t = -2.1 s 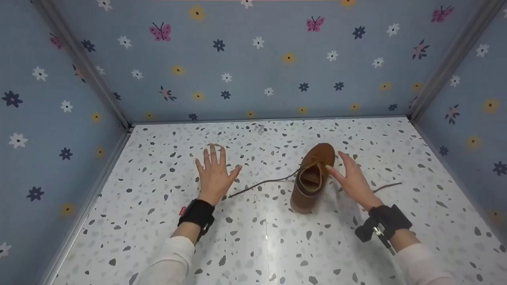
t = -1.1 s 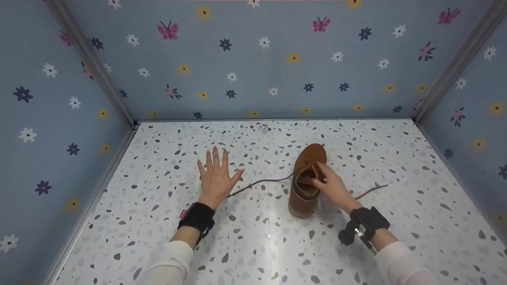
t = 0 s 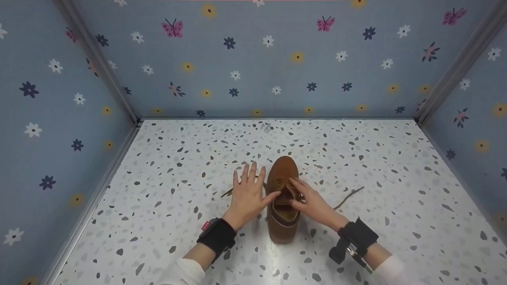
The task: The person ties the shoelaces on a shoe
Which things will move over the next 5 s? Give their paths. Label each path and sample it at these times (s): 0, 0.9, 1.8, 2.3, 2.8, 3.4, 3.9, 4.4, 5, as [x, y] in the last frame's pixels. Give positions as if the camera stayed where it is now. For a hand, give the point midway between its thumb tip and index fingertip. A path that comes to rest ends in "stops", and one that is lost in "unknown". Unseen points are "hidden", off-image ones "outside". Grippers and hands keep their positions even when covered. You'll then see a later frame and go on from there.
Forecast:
brown suede shoe: [283, 199] [279, 215] stops
brown shoelace: [283, 185] [279, 199] [278, 199] [279, 199] [279, 199] [279, 198] [278, 195] [277, 194] [276, 189]
left hand: [265, 176] [272, 196] [259, 198] [256, 191] [255, 179] [256, 174] [257, 173] [261, 168] [263, 166]
right hand: [285, 186] [281, 202] [294, 200] [299, 203] [300, 212] [291, 203] [289, 179] [277, 176] [277, 169]

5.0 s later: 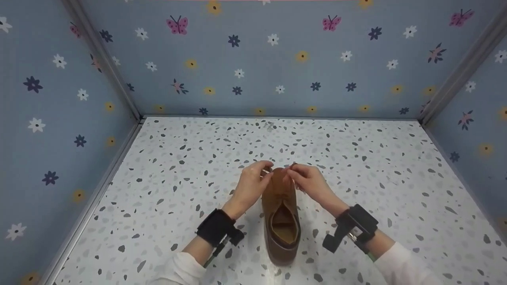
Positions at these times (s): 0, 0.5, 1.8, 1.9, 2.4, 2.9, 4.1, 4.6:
brown shoelace: [280, 188] [283, 173] [280, 171] [281, 171] [281, 171] [283, 170] stops
left hand: [267, 166] [275, 164] [280, 168] stops
right hand: [281, 169] [276, 152] [274, 159] [273, 162] [274, 165] [280, 162] [293, 170] [299, 180]

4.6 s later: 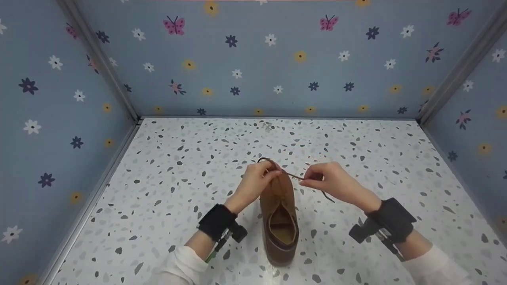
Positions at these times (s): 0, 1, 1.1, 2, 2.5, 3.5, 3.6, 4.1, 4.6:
brown shoelace: [283, 173] [284, 175] [283, 175] [283, 175] [280, 180] stops
right hand: [297, 181] [292, 205] [291, 202] [288, 178] [281, 187] [275, 197] [275, 196] [279, 196] [283, 185]

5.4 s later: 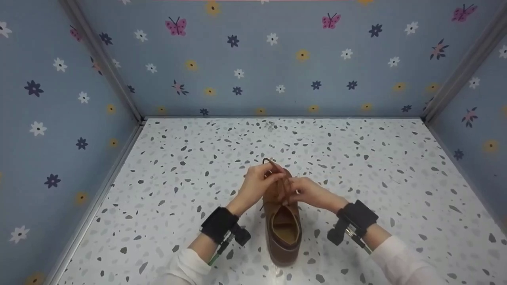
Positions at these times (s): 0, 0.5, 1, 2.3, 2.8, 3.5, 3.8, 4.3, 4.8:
brown shoelace: [281, 184] [280, 184] [282, 187] [283, 192] [283, 197] stops
left hand: [279, 170] [275, 169] [275, 170] [265, 180] [258, 186] [251, 189] [250, 189] [247, 189] [245, 188]
right hand: [277, 198] [285, 184] [295, 182] [332, 186] [344, 190] [355, 198] [359, 199] [362, 203] [366, 207]

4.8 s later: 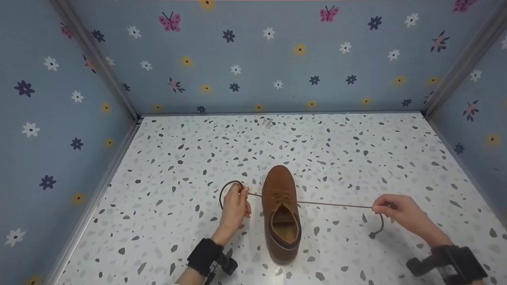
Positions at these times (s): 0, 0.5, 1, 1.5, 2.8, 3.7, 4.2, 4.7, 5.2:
left hand: [243, 186] [241, 186] [240, 185] [245, 181] [259, 185] [257, 186] [268, 184] [270, 184] [274, 186]
right hand: [366, 204] [367, 207] [367, 208] [363, 202] [338, 217] [335, 218] [332, 182] [332, 172] [329, 153]

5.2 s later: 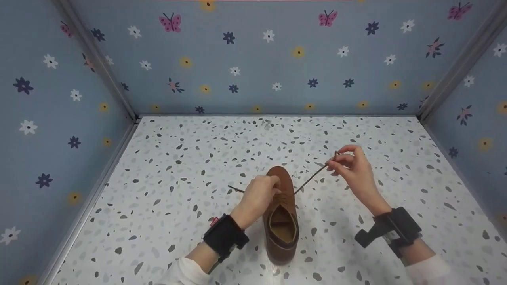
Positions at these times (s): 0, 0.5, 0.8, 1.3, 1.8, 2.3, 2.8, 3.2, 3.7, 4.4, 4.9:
brown shoelace: [284, 195] [285, 189] [284, 178] [269, 178] [278, 192] [280, 191] [280, 193] [281, 193] [282, 192] [279, 190] [275, 192]
left hand: [273, 186] [277, 185] [277, 185] [275, 187] [273, 188] [276, 184] [279, 184] [278, 184] [279, 183] [276, 180] [257, 187]
right hand: [327, 154] [298, 141] [276, 139] [242, 153] [232, 180] [248, 163] [281, 163] [287, 179] [280, 185] stops

